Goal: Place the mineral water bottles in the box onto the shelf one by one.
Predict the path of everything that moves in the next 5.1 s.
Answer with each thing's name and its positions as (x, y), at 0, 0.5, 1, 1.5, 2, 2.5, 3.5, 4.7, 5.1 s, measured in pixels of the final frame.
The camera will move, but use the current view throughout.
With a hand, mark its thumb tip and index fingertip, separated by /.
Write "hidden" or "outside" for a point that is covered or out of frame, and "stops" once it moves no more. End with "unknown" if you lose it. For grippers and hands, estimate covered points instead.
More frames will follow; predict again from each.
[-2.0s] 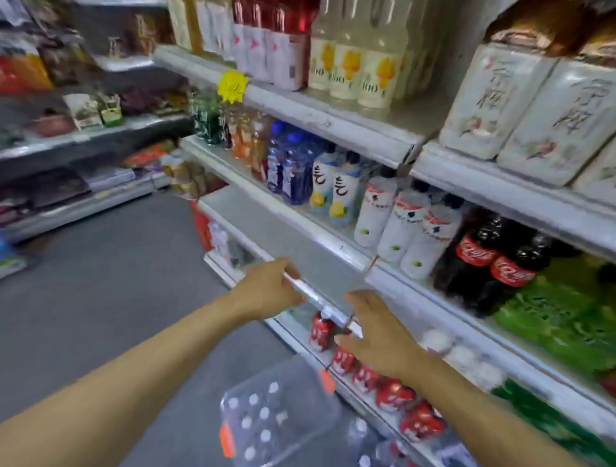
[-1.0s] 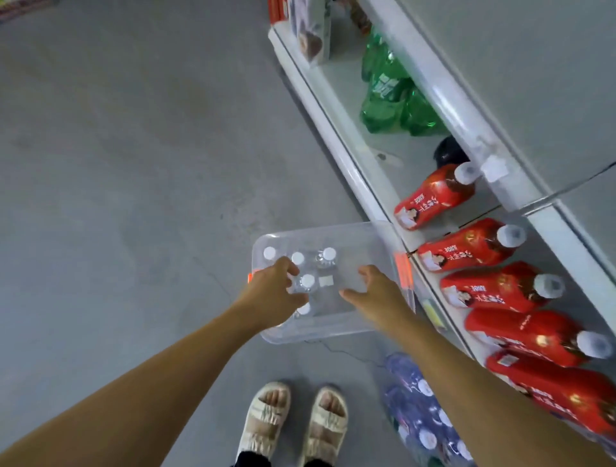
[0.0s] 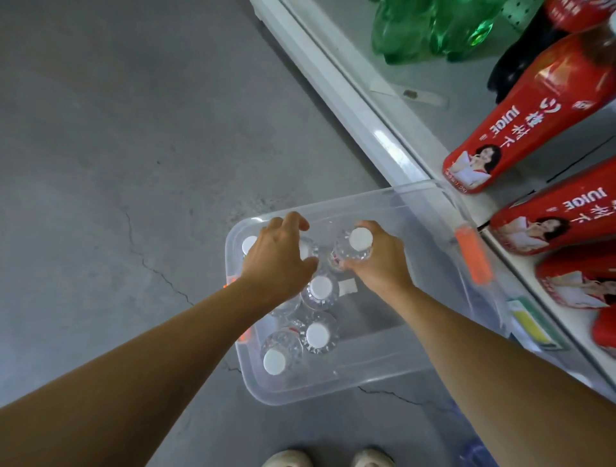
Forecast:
clear water bottle with red label: (350, 248) outside hidden hidden hidden hidden hidden hidden hidden
left hand: (315, 253)/(305, 219) (425, 244)/(398, 167) unknown
right hand: (335, 258)/(353, 228) (538, 178)/(585, 154) unknown

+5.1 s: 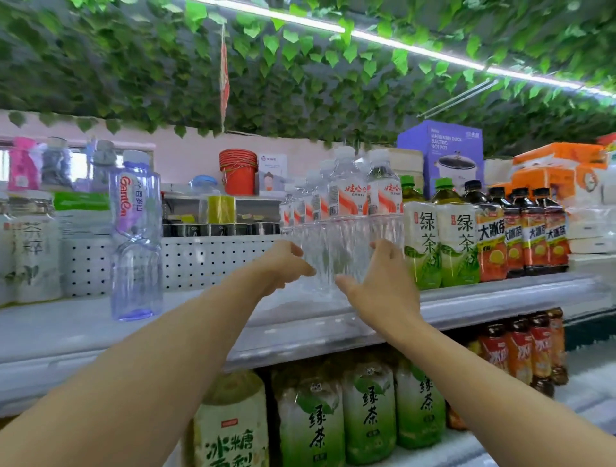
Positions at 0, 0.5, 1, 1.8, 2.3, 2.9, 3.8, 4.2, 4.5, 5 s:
left hand: (314, 272)/(302, 254) (333, 265)/(324, 265) (332, 265)/(323, 259) (315, 266)/(308, 261) (313, 270)/(306, 263) (258, 285)/(249, 272) outside unknown
right hand: (337, 272)/(372, 239) (331, 268)/(371, 242) (332, 268)/(367, 248) (330, 269)/(366, 248) (329, 268)/(366, 248) (298, 307)/(332, 256) outside unknown

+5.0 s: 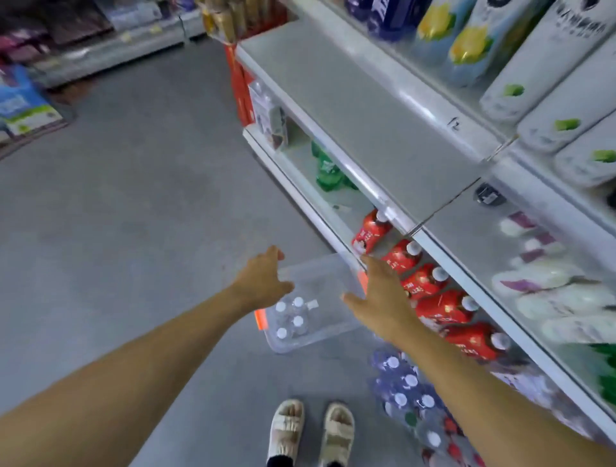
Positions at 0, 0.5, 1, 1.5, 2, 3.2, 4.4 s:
clear water bottle with red label: (299, 324) (299, 324) (299, 324) (303, 320) (332, 304) outside hidden
left hand: (291, 285)/(279, 258) (281, 316)/(270, 299) (282, 322)/(273, 308) (287, 321)/(280, 308) (305, 313)/(299, 294) (602, 180)/(579, 76) unknown
right hand: (342, 293)/(358, 259) (309, 312)/(319, 289) (293, 325)/(304, 308) (299, 320)/(307, 311) (336, 294)/(344, 296) unknown

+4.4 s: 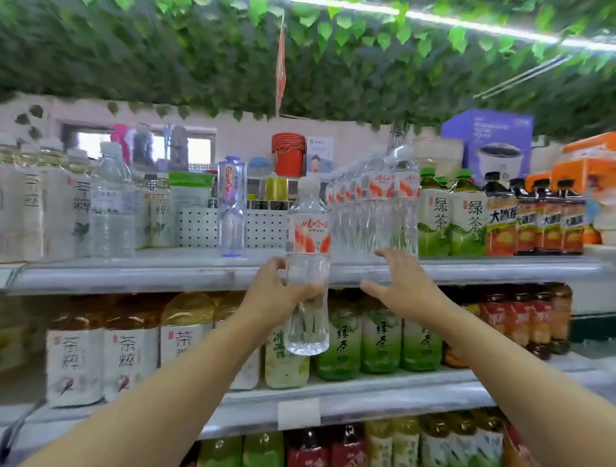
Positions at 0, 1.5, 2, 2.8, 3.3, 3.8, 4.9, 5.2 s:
clear water bottle with red label: (308, 267) (349, 204) stops
left hand: (322, 284)/(303, 263) (360, 229)/(340, 215) (358, 238)/(344, 224) (272, 252)/(263, 240) outside outside unknown
right hand: (358, 280)/(373, 247) (354, 266)/(365, 236) (354, 265)/(365, 236) (294, 300)/(301, 263) outside/(51, 450) outside outside outside

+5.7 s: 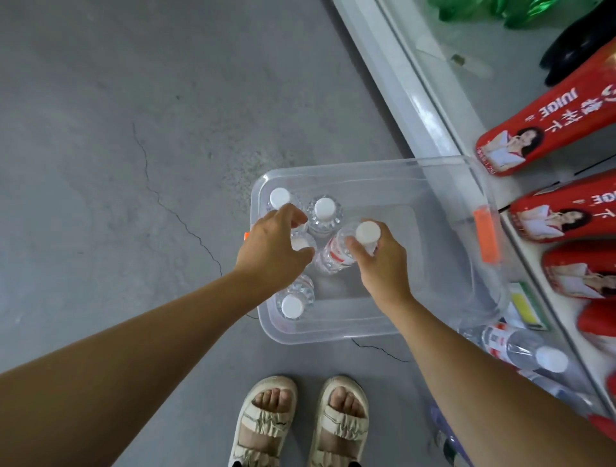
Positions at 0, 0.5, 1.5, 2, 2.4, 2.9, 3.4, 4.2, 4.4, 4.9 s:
clear water bottle with red label: (346, 247) (517, 150) hidden hidden hidden hidden hidden hidden hidden hidden
left hand: (311, 245)/(305, 214) (457, 176)/(415, 89) unknown
right hand: (347, 236)/(357, 224) outside unknown

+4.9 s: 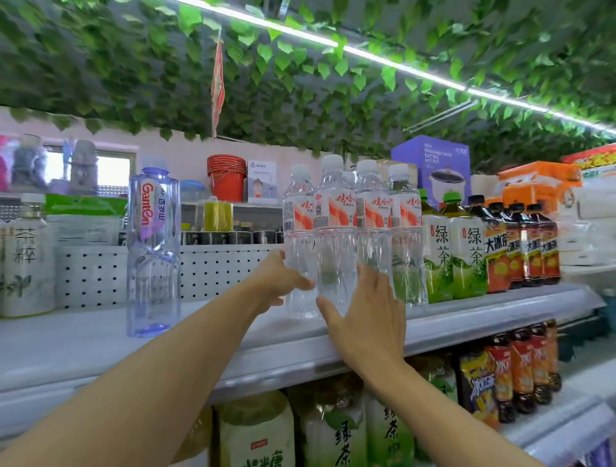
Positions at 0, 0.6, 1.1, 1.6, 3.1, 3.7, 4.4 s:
left hand: (315, 284)/(298, 257) (313, 284)/(305, 264) (314, 285)/(307, 263) (323, 283)/(321, 265) (275, 293)/(264, 271) outside unknown
right hand: (320, 290)/(357, 257) (316, 288)/(355, 262) (317, 286)/(353, 264) (317, 290)/(352, 266) (315, 299)/(356, 269) outside/(68, 429) unknown

